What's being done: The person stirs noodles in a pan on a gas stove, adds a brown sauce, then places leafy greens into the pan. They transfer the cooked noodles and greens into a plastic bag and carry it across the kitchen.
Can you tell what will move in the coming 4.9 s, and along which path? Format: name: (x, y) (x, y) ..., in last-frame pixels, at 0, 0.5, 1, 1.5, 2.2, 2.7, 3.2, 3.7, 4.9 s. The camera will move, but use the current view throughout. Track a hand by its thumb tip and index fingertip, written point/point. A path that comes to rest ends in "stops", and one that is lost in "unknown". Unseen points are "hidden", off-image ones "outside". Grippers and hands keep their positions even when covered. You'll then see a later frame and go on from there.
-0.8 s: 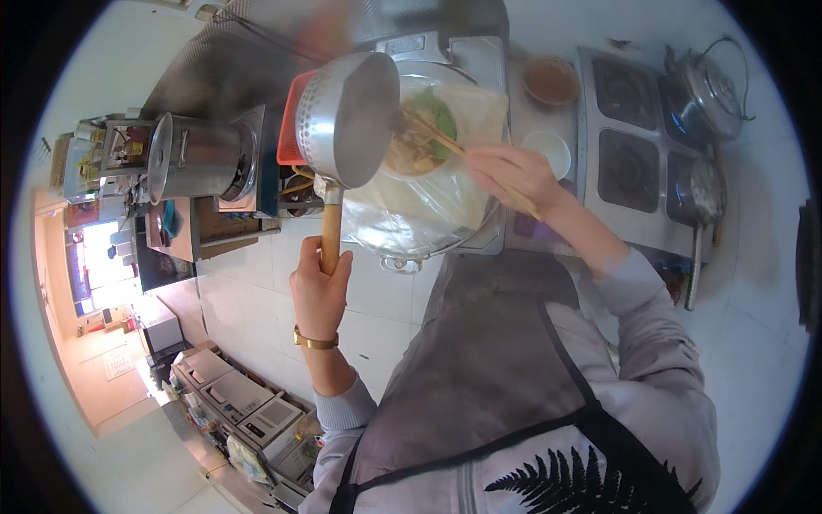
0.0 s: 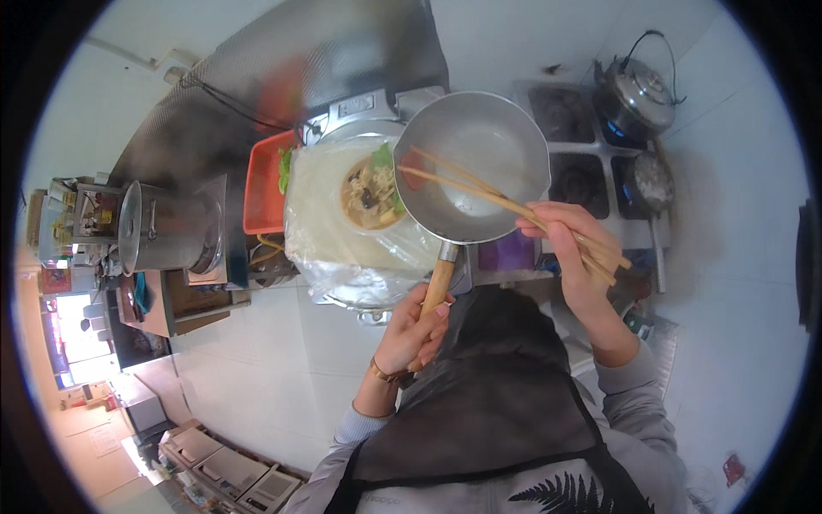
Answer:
metal saucepan with wooden handle: (471, 170) (356, 171) (289, 176) (322, 158) (255, 182) (280, 181) (574, 165) (587, 172) (575, 171)
pair of wooden chopsticks: (514, 208) (436, 188) (383, 167) (424, 156) (433, 199) (460, 166) (556, 203) (580, 211) (580, 211)
left hand: (445, 306)/(450, 303) (379, 305)/(369, 300) (329, 292)/(322, 288) (329, 268)/(312, 257) (327, 294)/(314, 290) (354, 297)/(348, 294) (548, 265)/(542, 263) (568, 242)/(565, 242) (298, 259)/(303, 249)
right hand: (549, 227)/(537, 213) (451, 195)/(439, 195) (379, 150)/(372, 165) (425, 144)/(422, 151) (438, 210)/(432, 204) (466, 170)/(462, 168) (576, 233)/(564, 215) (605, 289)/(610, 279) (475, 239)/(469, 233)

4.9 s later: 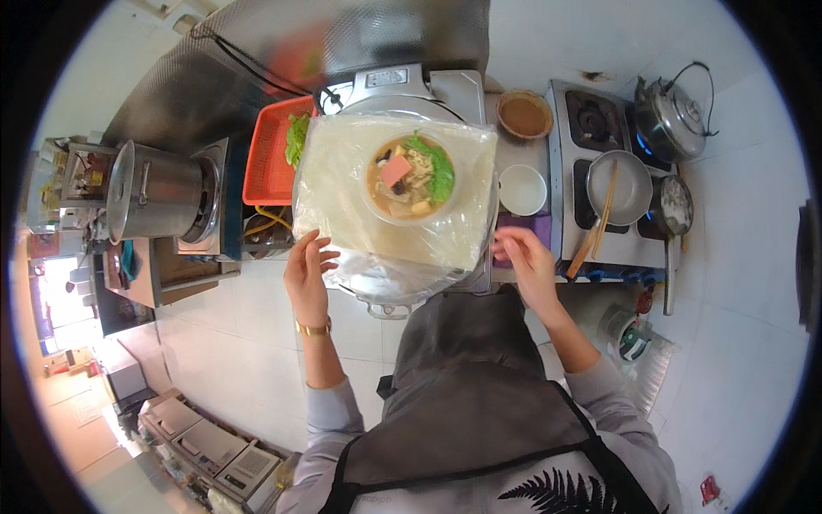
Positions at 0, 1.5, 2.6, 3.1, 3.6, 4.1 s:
clear plastic bowl of noodles and greens: (410, 177) (185, 345) (115, 289) (117, 254) (121, 245) (121, 246)
left hand: (311, 244)/(316, 231) (185, 361)/(191, 361) (117, 300)/(118, 300) (117, 263)/(117, 263) (121, 252)/(122, 252) (112, 259)/(114, 257)
right hand: (508, 241)/(501, 234) (193, 318)/(194, 317) (117, 277)/(118, 275) (121, 244)/(122, 245) (127, 237)/(129, 238) (128, 188)/(130, 186)

